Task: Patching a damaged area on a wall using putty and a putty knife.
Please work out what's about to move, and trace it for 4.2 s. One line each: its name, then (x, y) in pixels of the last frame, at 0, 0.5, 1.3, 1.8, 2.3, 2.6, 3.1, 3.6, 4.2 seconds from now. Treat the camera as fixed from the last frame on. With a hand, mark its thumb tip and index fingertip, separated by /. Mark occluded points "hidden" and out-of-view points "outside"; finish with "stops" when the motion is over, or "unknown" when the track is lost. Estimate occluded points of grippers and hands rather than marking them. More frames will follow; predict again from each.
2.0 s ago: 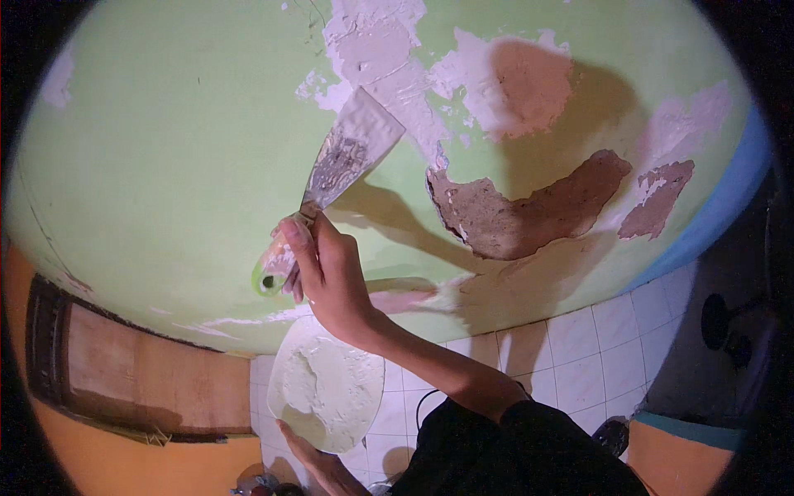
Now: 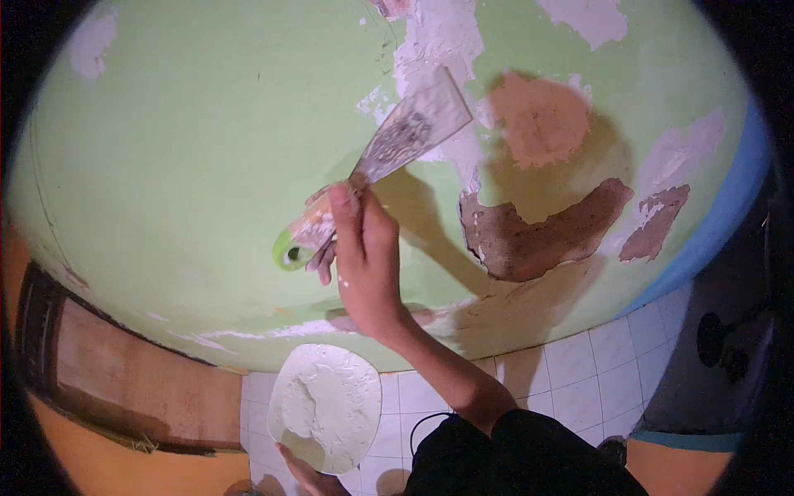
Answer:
green-handled putty knife: (370, 169) (362, 186) (355, 176) (352, 160) (360, 148) (339, 185) (349, 175) (355, 251) (473, 200)
white plate of putty: hidden hidden (317, 407) (316, 405) (314, 408) (314, 407) (317, 404) (330, 388) (341, 396)
right hand: (332, 192)/(317, 217) (332, 202)/(310, 227) (332, 185)/(301, 211) (324, 172)/(301, 196) (325, 166)/(312, 189) (291, 221)/(295, 223) (302, 218)/(307, 217) (340, 300)/(341, 290) (460, 241)/(473, 256)

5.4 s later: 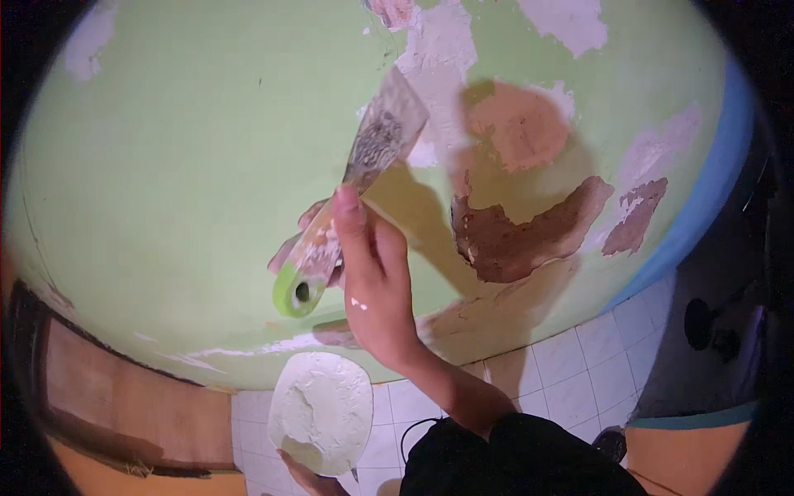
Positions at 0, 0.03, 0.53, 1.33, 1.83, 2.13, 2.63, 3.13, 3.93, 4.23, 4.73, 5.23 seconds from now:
green-handled putty knife: (355, 184) (351, 184) (356, 197) (340, 217) (372, 217) (388, 208) (391, 203) (380, 213) (395, 231) (366, 249) (343, 230) (332, 231)
white plate of putty: (320, 413) (319, 413) (315, 413) (315, 416) (322, 423) (330, 431) (327, 429) (323, 427) (318, 420) stops
left hand: (277, 450)/(286, 431) (277, 449)/(286, 429) (275, 450)/(286, 431) (273, 454)/(284, 437) (279, 460)/(290, 441) (288, 472)/(298, 453) unknown
right hand: (357, 187)/(320, 227) (348, 196)/(316, 237) (340, 216)/(305, 240) (315, 251)/(311, 261) (348, 239)/(333, 249) (362, 237)/(345, 243) (370, 225)/(354, 237) (359, 237)/(341, 249) (374, 255)/(352, 262) (354, 274)/(334, 285) (321, 254)/(315, 270) (314, 257)/(304, 274)

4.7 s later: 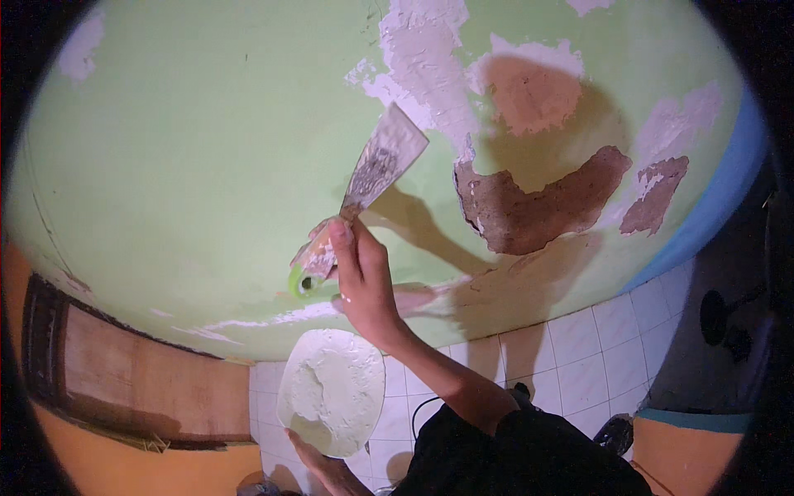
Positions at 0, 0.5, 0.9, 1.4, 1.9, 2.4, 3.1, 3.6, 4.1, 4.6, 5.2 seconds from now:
green-handled putty knife: (357, 200) (346, 201) (367, 184) (339, 190) (331, 189) (330, 152) (354, 120) (323, 271) (473, 283) (476, 315) (460, 341)
white plate of putty: (331, 393) (329, 393) (333, 394) (331, 394) (332, 393) (333, 390) (332, 387) (341, 376) (387, 341) (416, 377) (418, 384)
left hand: (286, 430)/(299, 412) (288, 433)/(301, 414) (286, 432)/(301, 416) (287, 434)/(300, 415) (290, 433)/(302, 410) (289, 427)/(304, 413) (287, 422)/(301, 409) (287, 413)/(302, 398) (304, 378)/(323, 359) (330, 416)/(353, 401) (325, 416)/(349, 399)
right hand: (334, 224)/(329, 241) (328, 228)/(318, 245) (351, 207)/(332, 222) (317, 218)/(309, 235) (310, 216)/(306, 230) (294, 181)/(288, 202) (332, 135)/(300, 153) (326, 323)/(337, 312) (513, 301)/(518, 282) (511, 314)/(514, 288) (492, 344)/(496, 319)

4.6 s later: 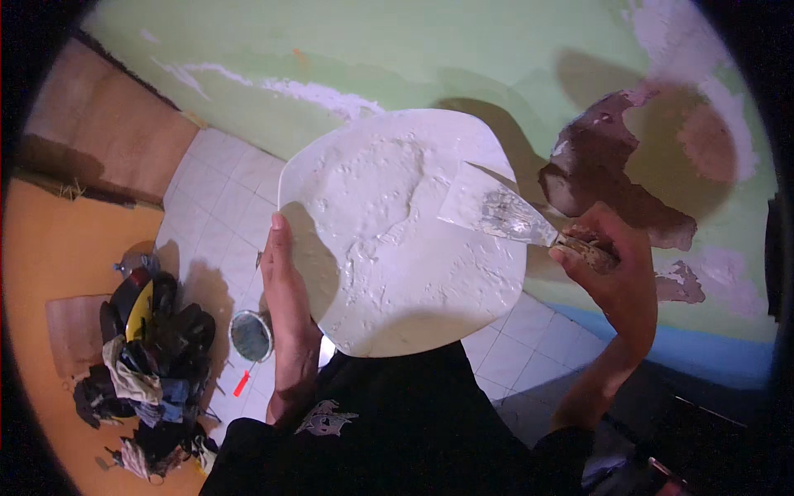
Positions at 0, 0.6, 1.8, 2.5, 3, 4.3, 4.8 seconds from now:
green-handled putty knife: (526, 224) (491, 235) (584, 346) (685, 319) (687, 297) (676, 279) (678, 291)
white plate of putty: (401, 233) (395, 242) (503, 281) (569, 247) (578, 245) (609, 275) (626, 281)
left hand: (273, 220)/(307, 216) (267, 217)/(302, 210) (449, 196)/(476, 197) (468, 178)/(499, 158) (473, 179)/(498, 152) (502, 226)/(515, 189) (530, 249)/(537, 202)
right hand: (560, 255)/(580, 236) (522, 266)/(542, 245) (573, 387)/(596, 380) (683, 347)/(704, 362) (693, 322)/(713, 335) (687, 317)/(711, 313) (688, 327)/(711, 321)

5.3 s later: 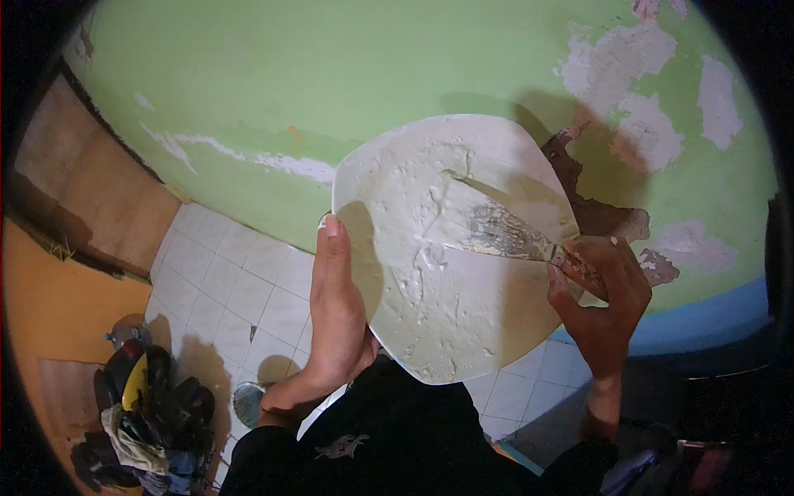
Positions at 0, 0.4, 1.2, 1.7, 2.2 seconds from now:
green-handled putty knife: (521, 241) (562, 216) (619, 195) (634, 188) hidden
white plate of putty: (454, 247) (464, 238) (484, 205) (485, 209) (465, 224)
left hand: (332, 220)/(364, 211) (334, 211)/(373, 201) (341, 165)/(383, 157) (346, 170)/(386, 161) (320, 196)/(364, 183)
right hand: (563, 268)/(579, 251) (589, 266)/(611, 247) (637, 253)/(634, 235) (656, 245)/(641, 230) (737, 114)/(731, 111)

